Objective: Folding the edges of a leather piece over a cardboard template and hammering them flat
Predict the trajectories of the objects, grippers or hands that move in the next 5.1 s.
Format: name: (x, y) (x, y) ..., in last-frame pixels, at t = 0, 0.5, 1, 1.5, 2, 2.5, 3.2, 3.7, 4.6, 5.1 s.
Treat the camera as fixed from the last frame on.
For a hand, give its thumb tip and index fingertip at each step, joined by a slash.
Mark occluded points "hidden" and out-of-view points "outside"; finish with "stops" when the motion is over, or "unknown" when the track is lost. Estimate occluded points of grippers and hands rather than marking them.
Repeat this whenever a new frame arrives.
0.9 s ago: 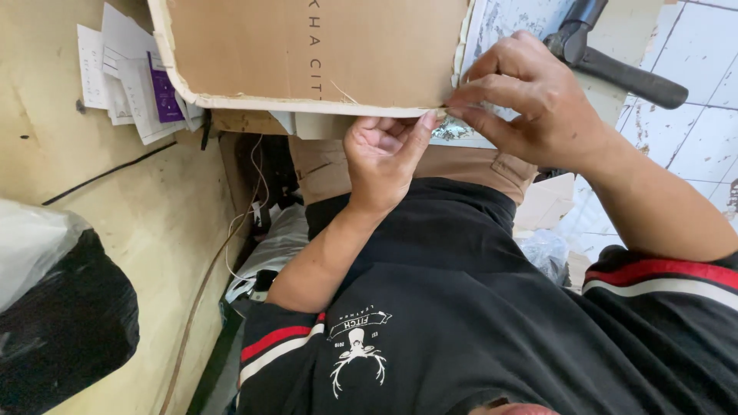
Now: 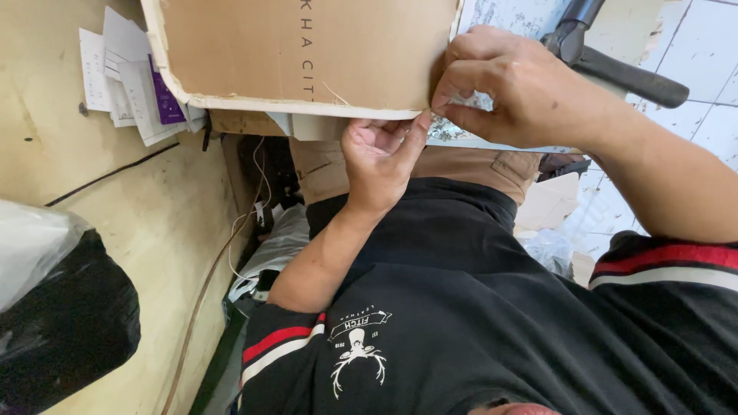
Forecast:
tan cardboard template with cream leather edging: (302, 51) (301, 50) (299, 52) (296, 52) (291, 52) (292, 56) (282, 61) (279, 69) (275, 65) (280, 56)
left hand: (429, 119)/(418, 105) (427, 119)/(411, 105) (429, 119)/(403, 92) (426, 117)/(399, 92) (425, 118)/(394, 88) (424, 119)/(393, 89) (422, 116)/(399, 99) (418, 122)/(396, 98) (412, 122)/(393, 99) (409, 113)/(393, 100)
right hand: (439, 107)/(439, 105) (445, 105)/(438, 100) (434, 103)/(441, 102) (451, 101)/(444, 96) (435, 102)/(441, 93) (450, 87)/(447, 98) (424, 93)/(435, 93) (410, 97)/(436, 99) (397, 99)/(428, 95) (444, 77)/(448, 78)

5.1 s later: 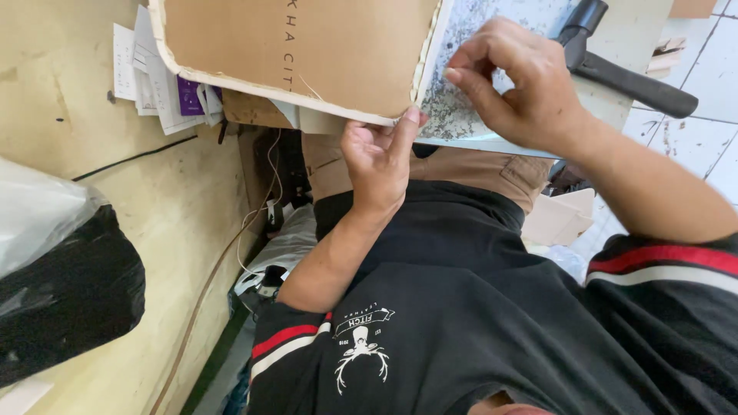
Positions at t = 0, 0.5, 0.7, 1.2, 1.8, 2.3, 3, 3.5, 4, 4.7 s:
tan cardboard template with cream leather edging: (293, 48) (292, 49) (293, 47) (299, 43) (313, 33) (327, 69) (343, 112) (400, 201) (337, 236) (336, 245)
left hand: (414, 109)/(399, 96) (414, 112)/(394, 88) (413, 111)/(392, 85) (315, 94)/(322, 103) (333, 126)/(336, 127) (391, 150)/(403, 147) (445, 126)/(480, 99) (452, 173)/(503, 150) (389, 140)/(378, 145) (363, 148)/(367, 146)
right hand: (447, 72)/(451, 75) (419, 101)/(430, 104) (418, 94)/(434, 103) (429, 87)/(444, 94) (449, 108)/(451, 104) (453, 112)/(465, 90) (468, 139)/(470, 120) (477, 174)/(481, 158) (395, 168)/(401, 177) unknown

